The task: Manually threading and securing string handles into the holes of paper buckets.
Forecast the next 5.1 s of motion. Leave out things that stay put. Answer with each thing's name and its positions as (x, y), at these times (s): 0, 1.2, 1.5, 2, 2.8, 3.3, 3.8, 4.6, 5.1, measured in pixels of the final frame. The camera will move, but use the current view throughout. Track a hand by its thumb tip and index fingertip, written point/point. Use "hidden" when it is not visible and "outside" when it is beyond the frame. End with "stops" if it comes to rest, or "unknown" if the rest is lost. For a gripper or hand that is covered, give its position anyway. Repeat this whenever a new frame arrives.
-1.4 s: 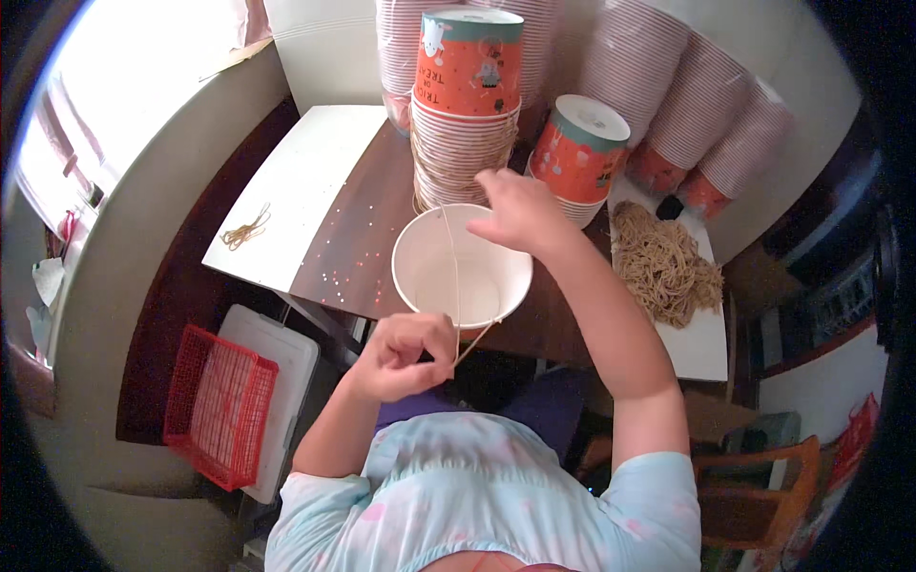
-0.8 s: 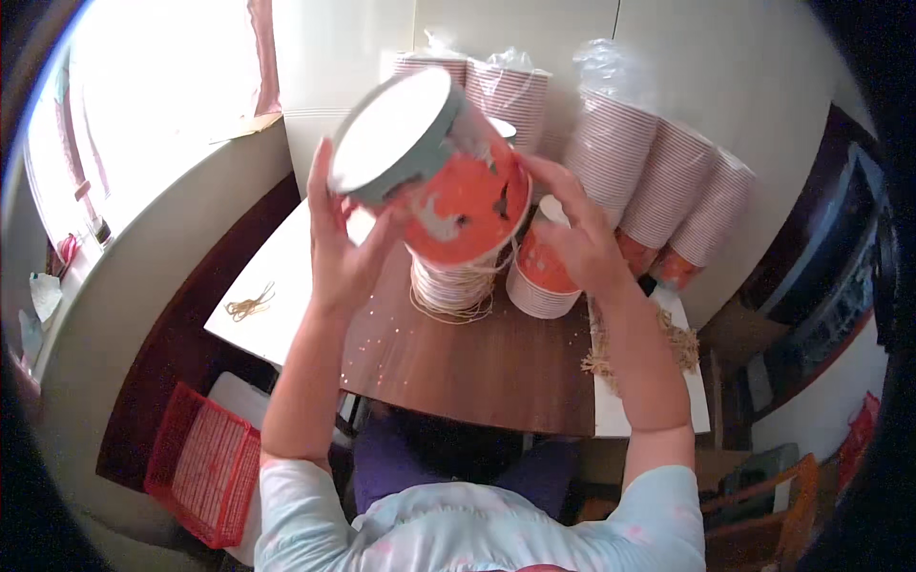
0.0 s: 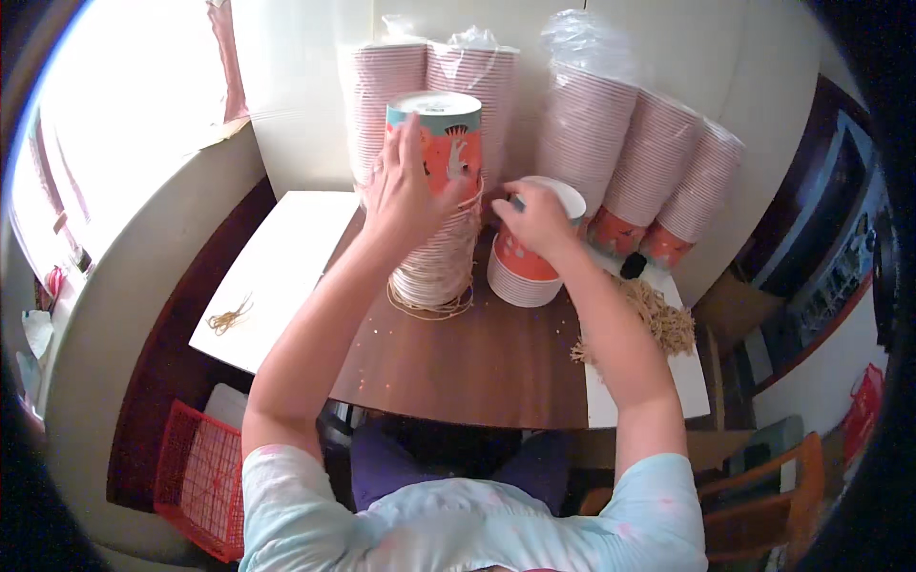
orange paper bucket with teal band: (435, 144) (428, 157) (434, 164) stops
orange paper bucket with white interior: (535, 236) (535, 236) (535, 236) (547, 218) (471, 330) (476, 347) stops
piece of tan twine: hidden hidden hidden hidden hidden (608, 334) (613, 259) (578, 299) (548, 364)
left hand: (462, 181)/(415, 120) outside outside outside/(659, 534) (463, 402)/(467, 373) (471, 409)/(481, 386) (501, 339)/(504, 328) (557, 352)/(559, 334) (519, 379)/(517, 392)
right hand: (500, 202)/(506, 185) (442, 145)/(440, 112) (496, 177)/(510, 146) (571, 199)/(582, 178) (534, 368)/(519, 360) (607, 329)/(611, 330) (646, 227)/(637, 233) (619, 254)/(609, 256) (560, 339)/(578, 320)

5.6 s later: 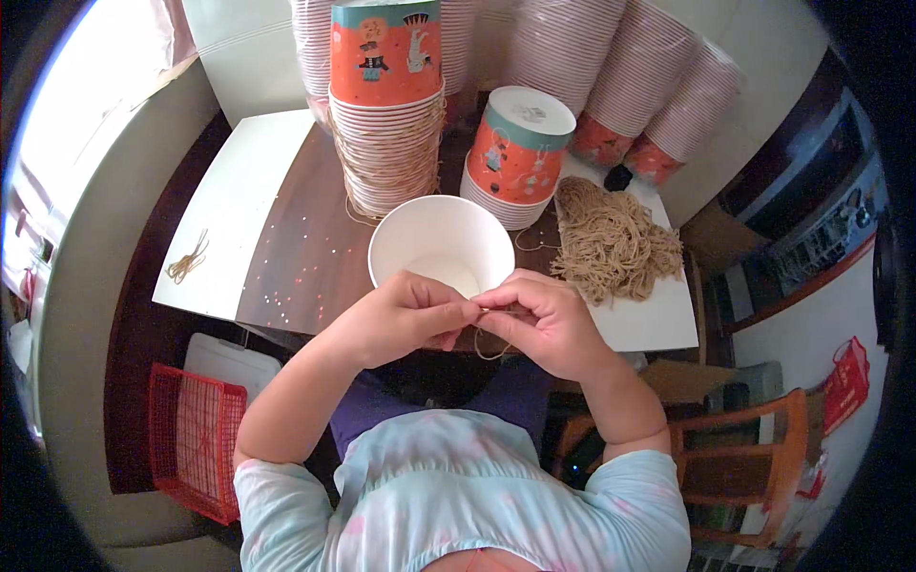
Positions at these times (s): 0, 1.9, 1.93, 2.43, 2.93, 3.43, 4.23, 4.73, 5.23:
orange paper bucket with white interior: (441, 259) (459, 277) (459, 281) (446, 295) (444, 298) (463, 286) stops
piece of tan twine: (478, 326) (524, 264) (524, 264) (499, 250) (495, 249) (484, 231) (460, 247) (514, 248) (512, 248)
left hand: (473, 307)/(475, 332) (446, 220)/(455, 210) (439, 225)/(448, 215) (401, 244)/(409, 238) (409, 242)/(402, 243) (405, 249)/(401, 250) (404, 255)/(396, 247) (391, 265)/(398, 257) (392, 269)/(402, 263)
right hand: (481, 321)/(478, 299) (514, 264)/(516, 259) (513, 259)/(517, 256) (485, 247)/(493, 248) (482, 246)/(490, 248) (472, 229)/(474, 226) (447, 255)/(452, 251) (424, 260)/(426, 260) (414, 258)/(420, 263)

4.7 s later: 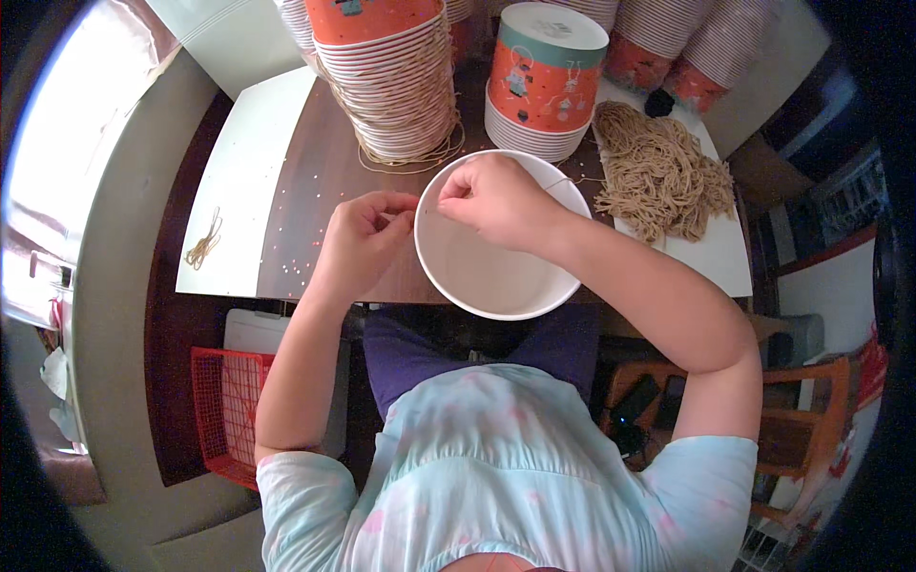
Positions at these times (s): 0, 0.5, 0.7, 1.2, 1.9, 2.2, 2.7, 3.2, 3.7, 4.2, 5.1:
orange paper bucket with white interior: (501, 236) (500, 238) (502, 237) (472, 181) (466, 191) (466, 191) (459, 197) (402, 192) (357, 216) stops
piece of tan twine: (551, 184) (549, 185) (551, 183) (468, 221) (436, 279) (444, 277) (447, 283) (429, 270) (410, 282) stops
left hand: (409, 216)/(416, 206) (410, 221)/(422, 212) (411, 223)/(423, 212) (406, 230)/(415, 241) (425, 301)/(434, 302) (440, 314)/(438, 301) (441, 289)/(442, 269) (427, 279)/(430, 270) (410, 290)/(413, 288) (409, 284)/(414, 285) (411, 281)/(417, 277)
right hand: (446, 206)/(450, 206) (436, 206)/(443, 210) (434, 209)/(442, 213) (495, 249)/(492, 195) (454, 303)/(459, 297) (448, 298)/(450, 294) (462, 304)/(465, 296) (444, 275)/(443, 268) (422, 282)/(410, 278) (423, 274)/(411, 273) (423, 268)/(425, 271)

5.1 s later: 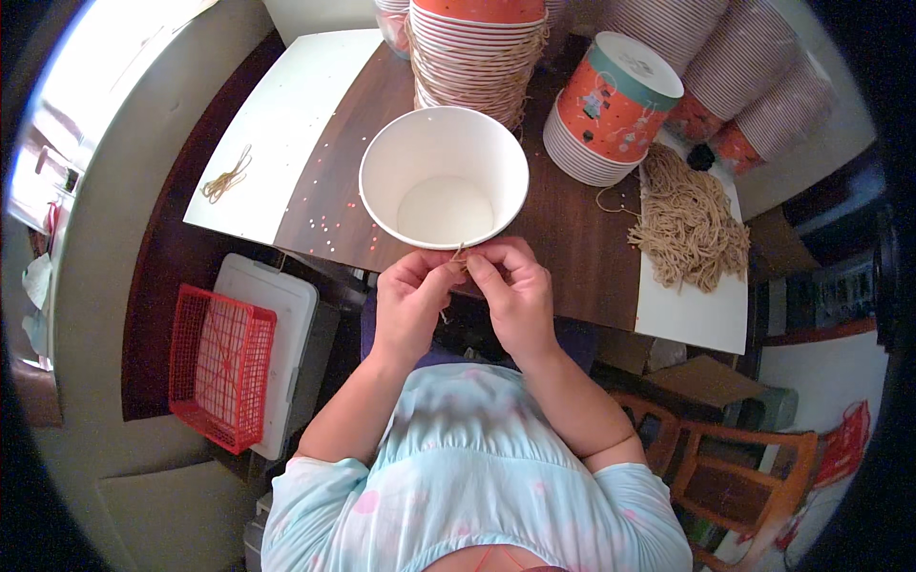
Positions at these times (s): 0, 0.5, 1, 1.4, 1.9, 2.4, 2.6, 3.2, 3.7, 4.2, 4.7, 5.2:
orange paper bucket with white interior: (444, 179) (445, 184) (445, 184) (445, 184) (445, 184) (445, 184) (445, 184) (445, 184) (445, 184) (445, 184) (425, 190) (424, 187)
left hand: (454, 265)/(459, 263) (445, 269)/(451, 269) (442, 268)/(447, 269) (444, 271)/(451, 272) (447, 273)/(446, 283) (444, 274)/(446, 277) (448, 279)/(450, 277) (449, 281)/(442, 267) (448, 278)/(444, 266) (442, 285)/(441, 278) (436, 278)/(435, 272) (436, 299)/(442, 297)
right hand: (471, 256)/(469, 259) (475, 277)/(478, 270) (476, 289)/(486, 278) (470, 270)/(476, 266) (457, 272)/(449, 267) (463, 262)/(455, 268) (464, 262)/(455, 264) (468, 260)/(453, 259) (466, 262)/(451, 260) (463, 257)/(447, 260) (464, 254)/(465, 255) (476, 269)/(487, 241)

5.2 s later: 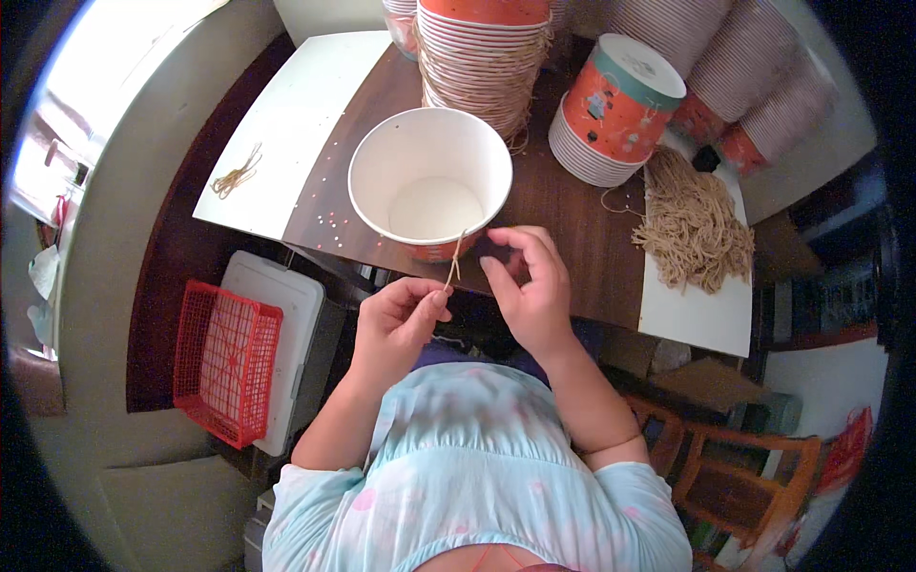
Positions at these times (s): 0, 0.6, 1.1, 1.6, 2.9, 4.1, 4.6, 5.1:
orange paper bucket with white interior: (429, 182) (445, 171) (547, 203) (546, 194) (546, 194) (546, 198) (547, 199) (555, 203)
piece of tan twine: (454, 269) (481, 288) (482, 283) (470, 259) (489, 274) (565, 249) (564, 252) (585, 277)
left hand: (441, 293)/(447, 292) (469, 344)/(474, 340) (359, 307)/(361, 324) (467, 241)/(476, 266) (466, 275)/(479, 294) (470, 159)/(477, 152) (469, 160)/(480, 154) (476, 179)/(484, 175)
right hand: (481, 265)/(491, 238) (483, 249)/(491, 240) (619, 263)/(616, 218) (517, 247)/(513, 257) (509, 275)/(511, 261) (503, 156)/(511, 165) (498, 156)/(504, 165) (494, 173)/(500, 182)

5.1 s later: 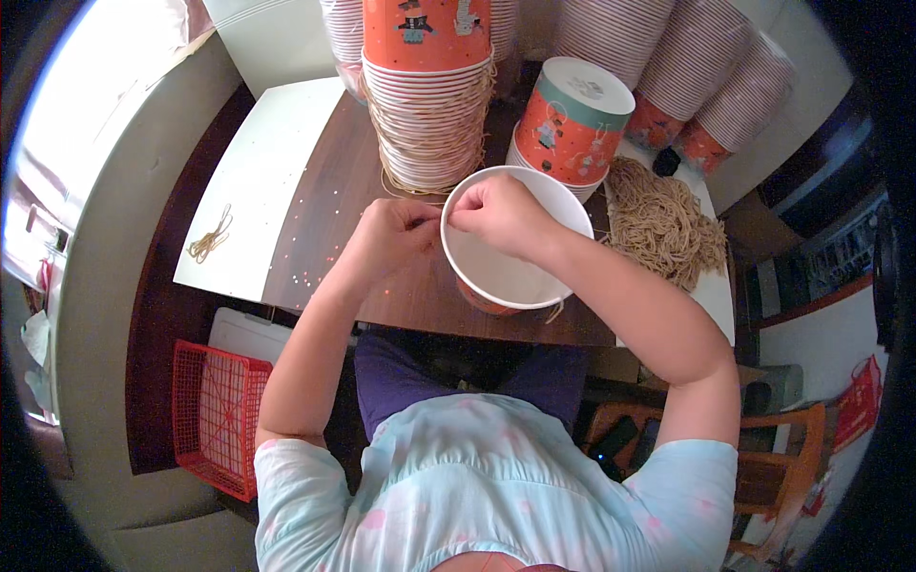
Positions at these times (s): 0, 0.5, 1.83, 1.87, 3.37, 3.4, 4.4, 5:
orange paper bucket with white interior: (515, 240) (517, 271) (503, 280) (503, 280) (457, 264) (458, 264) (422, 260) (419, 258)
piece of tan twine: (554, 306) (483, 315) (467, 326) (467, 324) (425, 266) (420, 263) (427, 268) (428, 270)
left hand: (436, 227)/(445, 221) (436, 309)/(439, 314) (457, 336)/(457, 331) (454, 335)/(453, 331) (448, 355)/(442, 351) (447, 354)/(440, 350) (430, 350)/(425, 341) (426, 352)/(426, 344)
right hand: (453, 218)/(460, 226) (498, 354)/(488, 284) (500, 300)/(497, 282) (510, 314)/(506, 298) (476, 353)/(483, 357) (472, 352)/(478, 353) (451, 334)/(437, 332) (455, 326)/(440, 331)

